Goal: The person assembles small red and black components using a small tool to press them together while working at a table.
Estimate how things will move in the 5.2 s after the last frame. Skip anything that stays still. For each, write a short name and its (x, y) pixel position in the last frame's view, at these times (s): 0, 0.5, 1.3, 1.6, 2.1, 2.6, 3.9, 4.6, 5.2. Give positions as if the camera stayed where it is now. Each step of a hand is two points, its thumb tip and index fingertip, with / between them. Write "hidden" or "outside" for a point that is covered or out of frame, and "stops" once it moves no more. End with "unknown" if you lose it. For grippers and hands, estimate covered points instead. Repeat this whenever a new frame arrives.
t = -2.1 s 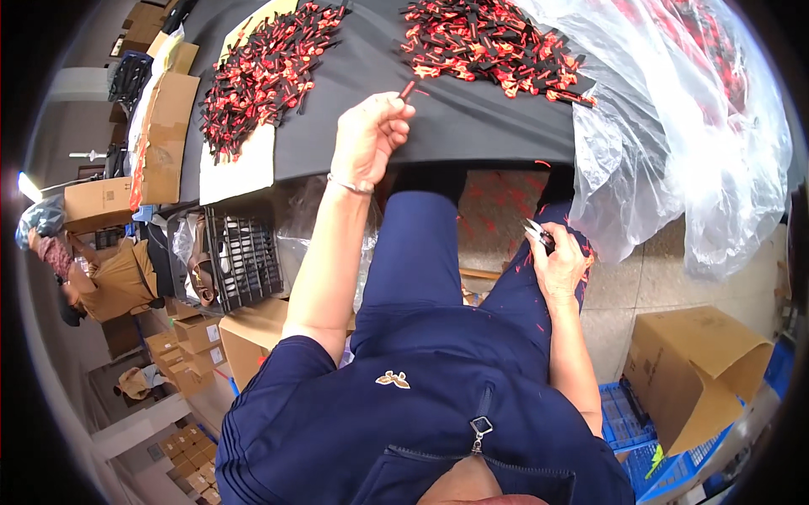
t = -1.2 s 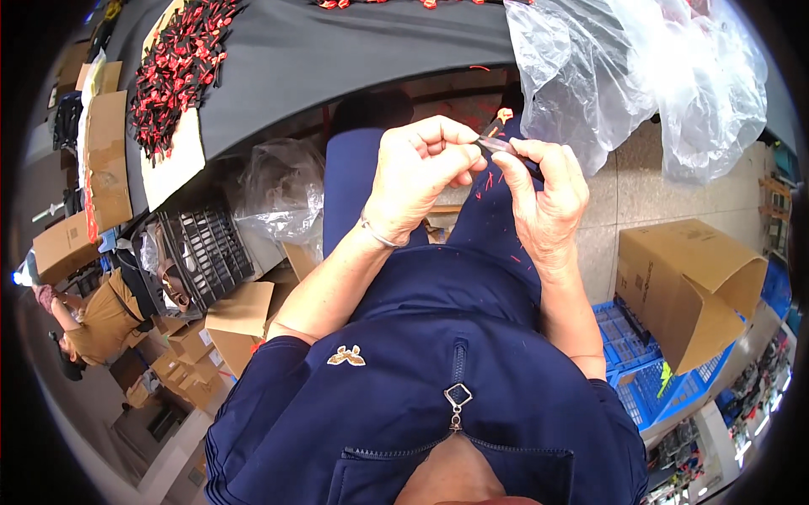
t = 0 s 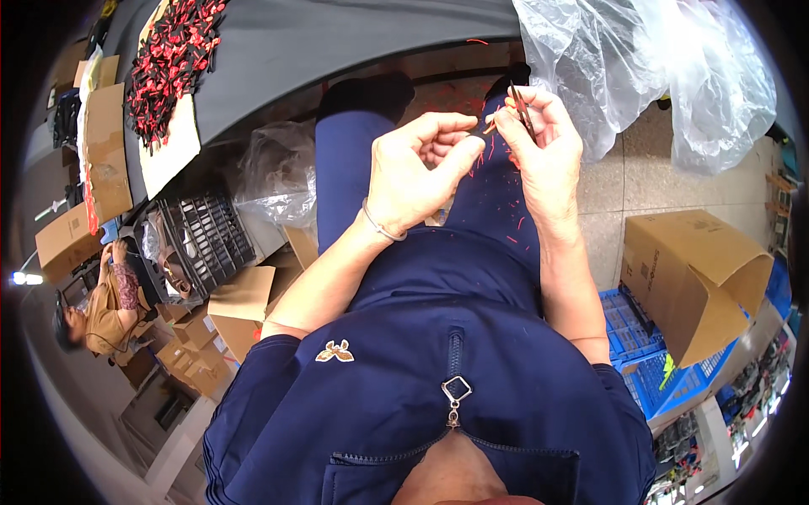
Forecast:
small metal thread snips: (522, 111) (529, 125) (512, 140) (512, 141) (515, 136) (497, 139) (499, 123) (506, 125) (507, 125)
small black and red ribbon piece: (494, 124) (483, 116) (487, 115) (490, 116) (485, 115) (475, 119) hidden hidden hidden
left hand: (475, 147)/(472, 129) (462, 133)/(468, 128) (469, 134)/(474, 127) (468, 136)/(476, 129) (463, 134)/(471, 126) (452, 135)/(462, 128) (295, 193)/(298, 193) outside outside
right hand: (500, 118)/(510, 93) (508, 128)/(528, 105) (500, 143)/(516, 140) (500, 141)/(519, 137) (500, 138)/(515, 135) (484, 137)/(501, 134) (493, 123)/(506, 118) (497, 125)/(514, 120) (499, 126)/(515, 123)

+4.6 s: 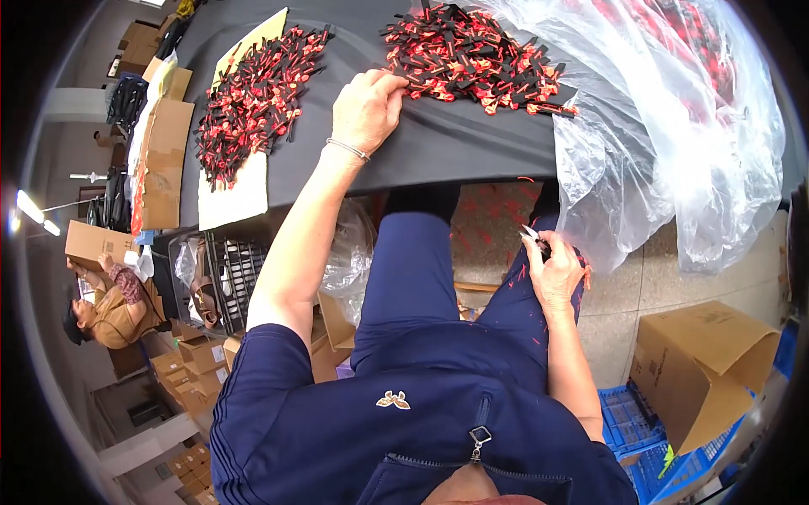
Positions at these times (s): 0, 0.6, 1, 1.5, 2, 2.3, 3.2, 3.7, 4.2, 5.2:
small metal thread snips: (537, 241) (537, 242) (536, 231) (537, 232) (536, 250) (531, 256) (531, 261) (532, 267) (544, 246) (535, 263)
small black and red ribbon piece: hidden (392, 99) (492, 205) (510, 247) (521, 237) (524, 239) (522, 243) (520, 255) (521, 255) (519, 243)
left hand: (400, 90)/(402, 85) (384, 100)/(392, 104) (473, 209)/(479, 217) (498, 249)/(504, 242) (499, 248)/(508, 243) (500, 250)/(509, 247) (503, 251)/(509, 250) (500, 259)/(507, 259) (509, 269)/(510, 257) (503, 256)/(510, 255)
right hand: (529, 240)/(544, 238) (531, 242)/(545, 240) (519, 238)/(520, 235) (519, 237)/(518, 234) (531, 255)/(545, 250) (520, 259)/(533, 253) (527, 262)/(539, 259) (529, 268)/(539, 266) (526, 251)/(535, 235) (528, 264)/(537, 262)

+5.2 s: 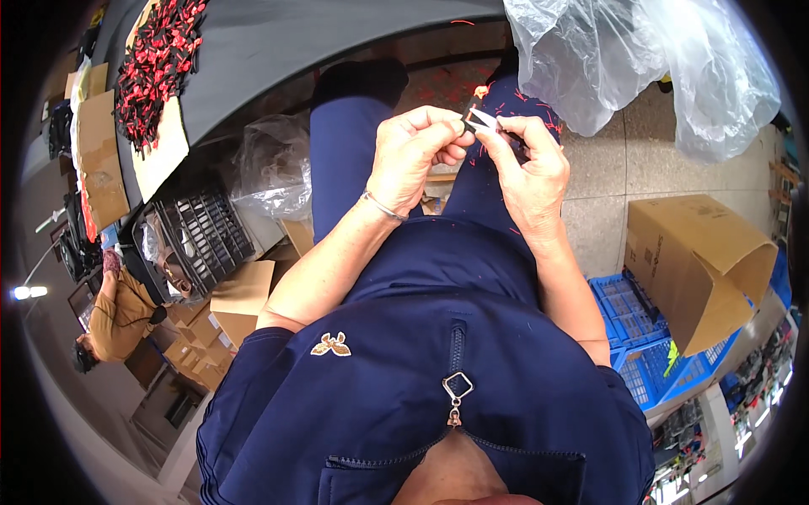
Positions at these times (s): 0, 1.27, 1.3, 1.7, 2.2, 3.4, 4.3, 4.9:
small metal thread snips: (498, 130) (522, 106) (520, 108) (518, 110) (519, 110) (506, 129) (491, 145) (508, 111)
small black and red ribbon piece: hidden hidden hidden hidden outside (385, 31) (446, 121) (448, 102)
left hand: (454, 125)/(464, 123) (289, 193)/(290, 197) (290, 191)/(292, 194) outside outside (361, 60)/(372, 48) (408, 138)/(425, 128) (422, 122)/(435, 116)
right hand: (490, 132)/(501, 129) (507, 106)/(527, 98) (501, 110)/(523, 98) (503, 108)/(521, 100) (513, 108)/(524, 101) (479, 140)/(507, 105) (472, 150)/(497, 131) (509, 130)/(513, 111)

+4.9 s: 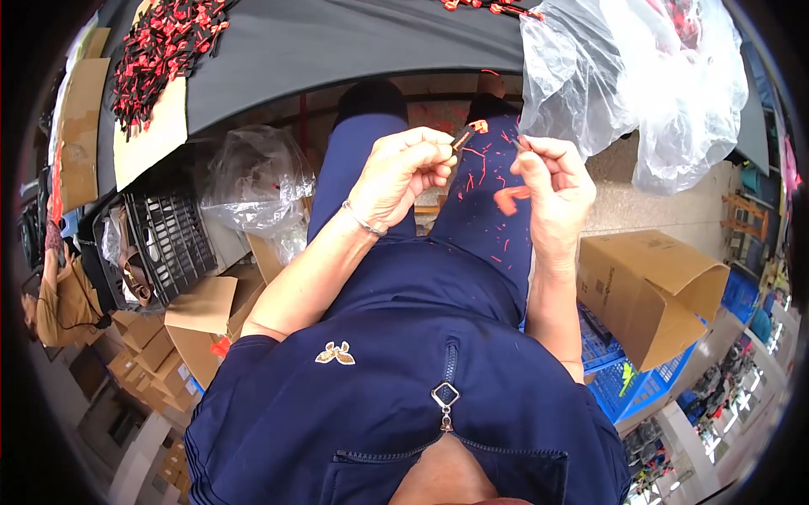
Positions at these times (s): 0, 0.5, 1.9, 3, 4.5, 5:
small metal thread snips: (523, 149) (507, 172) (514, 184) (510, 178) (510, 154) (490, 153)
small black and red ribbon piece: (465, 135) (481, 145) (486, 155) (485, 161) hidden hidden
left hand: (441, 149)/(450, 145) (456, 160)/(467, 155) (457, 164)/(464, 164) (462, 160)/(466, 166) (272, 204)/(276, 205) outside
right hand: (524, 164)/(525, 150) (492, 175)/(511, 163) (498, 184)/(512, 179) (492, 177)/(502, 173) (502, 150)/(509, 138) (490, 151)/(495, 142)

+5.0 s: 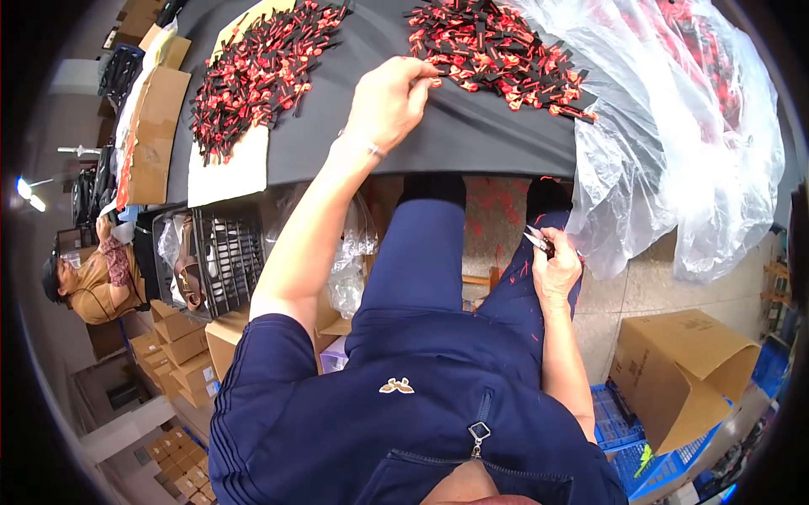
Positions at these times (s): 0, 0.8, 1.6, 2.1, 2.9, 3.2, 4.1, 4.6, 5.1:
small metal thread snips: (541, 242) (544, 244) (556, 268) (565, 278) (560, 275) (558, 275) (575, 300) (557, 269) (553, 271)
small black and red ribbon piece: hidden (418, 67) (523, 250) (533, 254) (535, 261) (538, 258) (526, 248) (529, 253) (531, 263)
left hand: (427, 84)/(432, 75) (400, 56)/(406, 52) (520, 251)/(525, 212) (517, 256)/(522, 259) (522, 260)/(530, 260) (522, 261)/(530, 261) (518, 252)/(523, 252) (520, 256)/(528, 253) (521, 261)/(529, 262)
right hand: (541, 241)/(546, 233) (545, 242)/(549, 237) (536, 262)/(538, 259) (552, 279)/(574, 270) (549, 278)/(567, 275) (550, 275)/(564, 273) (552, 286)/(555, 288) (546, 271)/(562, 267) (547, 269)/(561, 267)

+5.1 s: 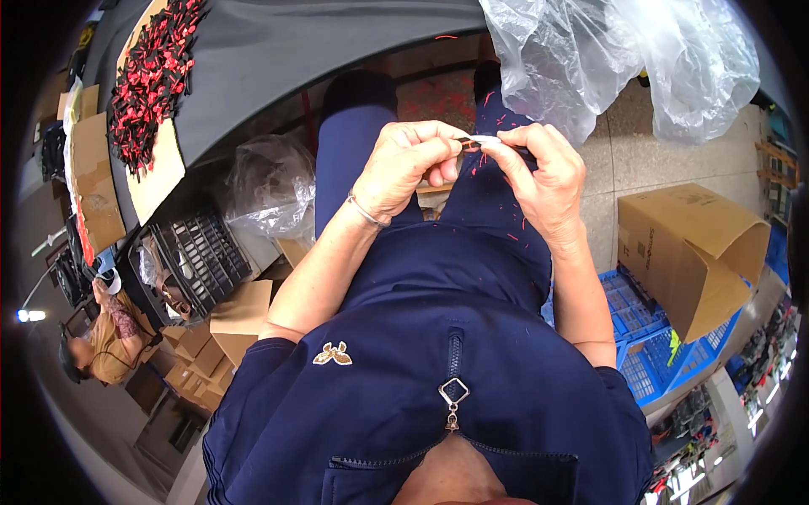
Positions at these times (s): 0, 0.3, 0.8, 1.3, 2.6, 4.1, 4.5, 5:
small metal thread snips: (499, 145) (503, 159) (540, 137) (502, 146) (520, 121) (512, 124) (498, 147) (500, 121)
small black and red ribbon piece: (469, 144) (476, 139) (474, 138) (478, 133) (245, 177) hidden hidden hidden
small black and red ribbon piece: hidden hidden hidden hidden hidden hidden (397, 25) (481, 88)
left hand: (455, 144)/(468, 143) (462, 143)/(476, 146) (457, 145)/(472, 145) (458, 142)/(473, 141) (252, 178)/(253, 174) outside (367, 45)/(382, 47) (449, 101)/(459, 106)
right hand: (491, 145)/(507, 139) (493, 155)/(503, 127) (524, 135)/(534, 127) (493, 150)/(511, 141) (509, 116)/(526, 114) (511, 124)/(518, 116) (475, 144)/(494, 120) (483, 129)/(510, 110)

